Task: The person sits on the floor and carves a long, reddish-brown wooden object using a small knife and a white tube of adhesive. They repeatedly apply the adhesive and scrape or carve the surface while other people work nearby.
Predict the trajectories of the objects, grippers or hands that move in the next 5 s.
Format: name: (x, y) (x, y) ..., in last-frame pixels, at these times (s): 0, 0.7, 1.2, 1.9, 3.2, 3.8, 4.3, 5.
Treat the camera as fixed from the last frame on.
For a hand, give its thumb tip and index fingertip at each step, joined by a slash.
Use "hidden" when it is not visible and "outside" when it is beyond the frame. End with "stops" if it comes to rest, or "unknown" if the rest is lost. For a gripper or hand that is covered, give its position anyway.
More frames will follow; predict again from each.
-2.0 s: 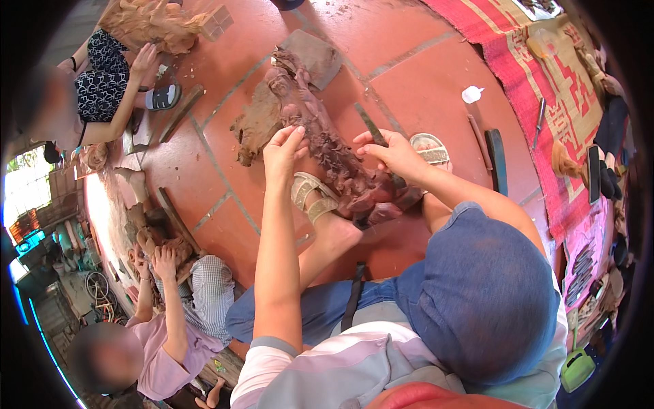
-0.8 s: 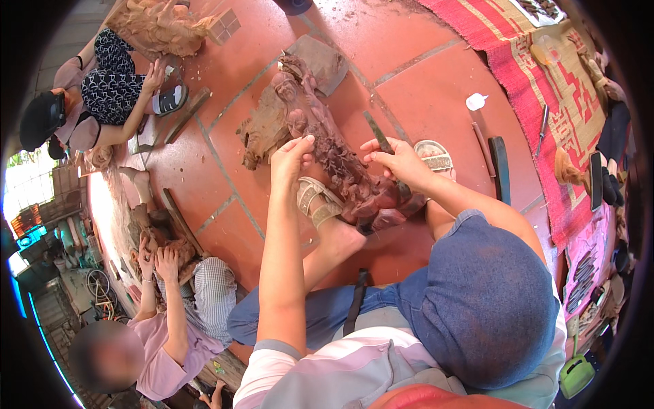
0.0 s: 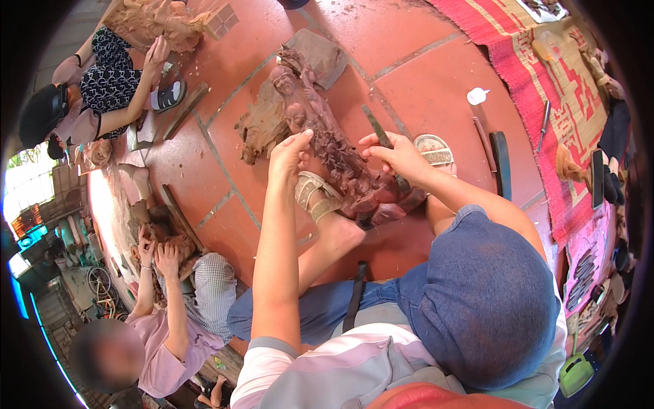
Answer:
left hand: (309, 132)/(307, 137) (308, 133)/(307, 135) (307, 132)/(305, 132) (314, 137)/(308, 133) (301, 129)/(300, 123) (301, 128)/(302, 122) (308, 132)/(303, 125) (299, 129)/(295, 125)

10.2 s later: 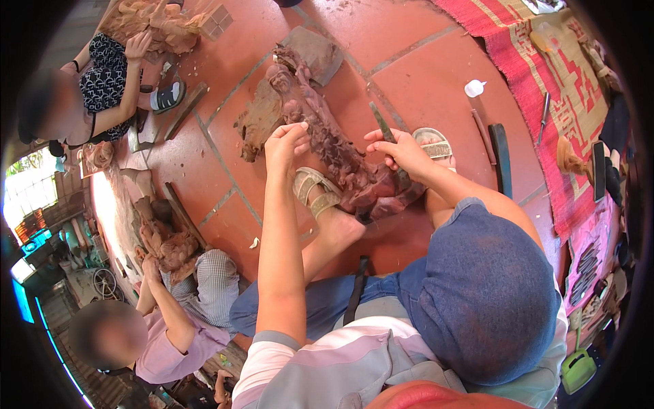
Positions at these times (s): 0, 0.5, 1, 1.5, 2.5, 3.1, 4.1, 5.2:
flat metal carving knife: (388, 137) (391, 136) (388, 135) (398, 137) (402, 134) (401, 134) (402, 133) hidden
right hand: (377, 146)/(370, 140) (379, 145)/(372, 138) (377, 146)/(370, 139) (385, 145)/(378, 138) stops

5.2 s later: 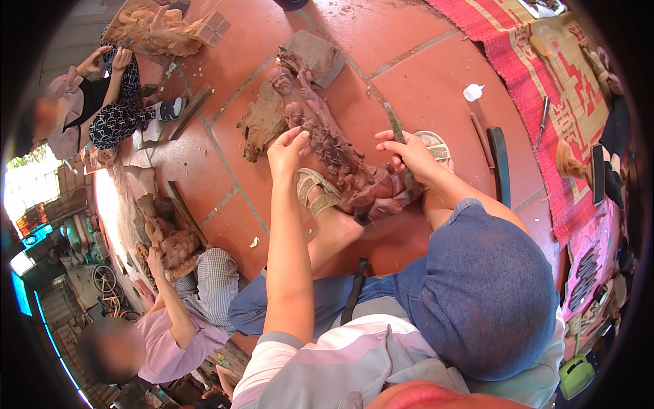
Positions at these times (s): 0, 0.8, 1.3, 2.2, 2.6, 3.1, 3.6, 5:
flat metal carving knife: hidden (399, 137) (399, 138) (397, 137) (397, 137) (399, 137) (397, 136) (374, 123)

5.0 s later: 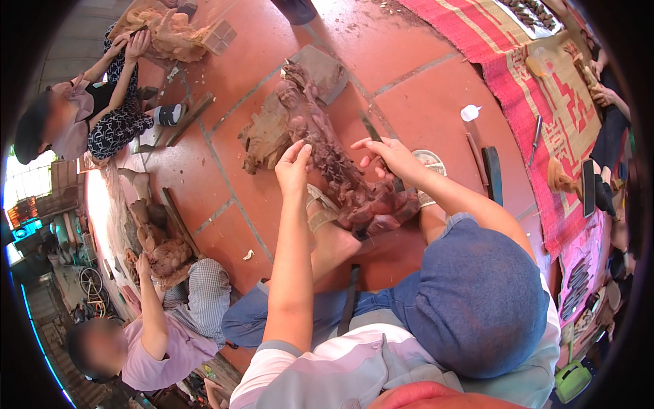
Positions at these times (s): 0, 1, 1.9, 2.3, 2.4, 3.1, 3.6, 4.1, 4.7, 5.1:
flat metal carving knife: (377, 140) (348, 146) (347, 147) (346, 146) (347, 147) (346, 148) (346, 148) (346, 148) (372, 135) (411, 156)
right hand: (369, 149)/(358, 148) (344, 151)/(326, 140) (348, 154)/(329, 141) (348, 155)/(327, 141) (348, 156)/(327, 142) (348, 156)/(326, 141) (348, 157)/(326, 142) (348, 156)/(326, 142) (366, 140)/(352, 126) (403, 156)/(396, 147)

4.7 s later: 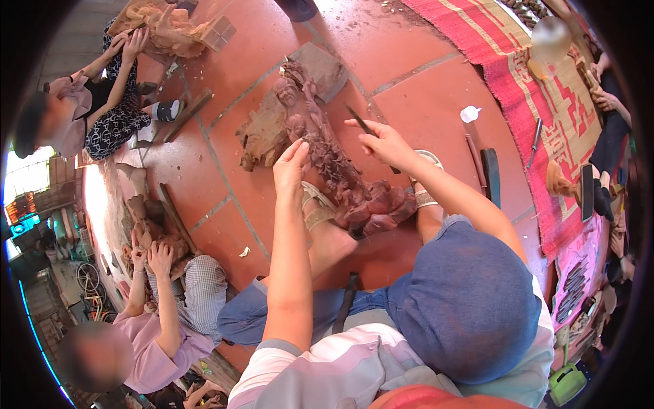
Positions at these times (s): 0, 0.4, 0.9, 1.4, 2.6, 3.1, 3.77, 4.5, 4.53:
flat metal carving knife: (370, 134) (409, 156) (413, 162) (415, 162) (370, 143) (370, 146) (355, 137) (353, 142) (352, 143)
left hand: (307, 145)/(303, 140) (303, 146)/(300, 140) (306, 143)/(304, 137) (308, 142)/(306, 137) (298, 140)/(305, 138) (321, 139)/(313, 146) (314, 139)/(312, 146) (296, 144)/(292, 140) (296, 143)/(291, 136)
right hand: (363, 140)/(350, 125) (401, 156)/(394, 146) (405, 163)/(399, 155) (408, 163)/(402, 156) (362, 151)/(350, 140) (363, 155)/(352, 146) (346, 145)/(332, 132) (345, 150)/(332, 138) (345, 151)/(332, 138)

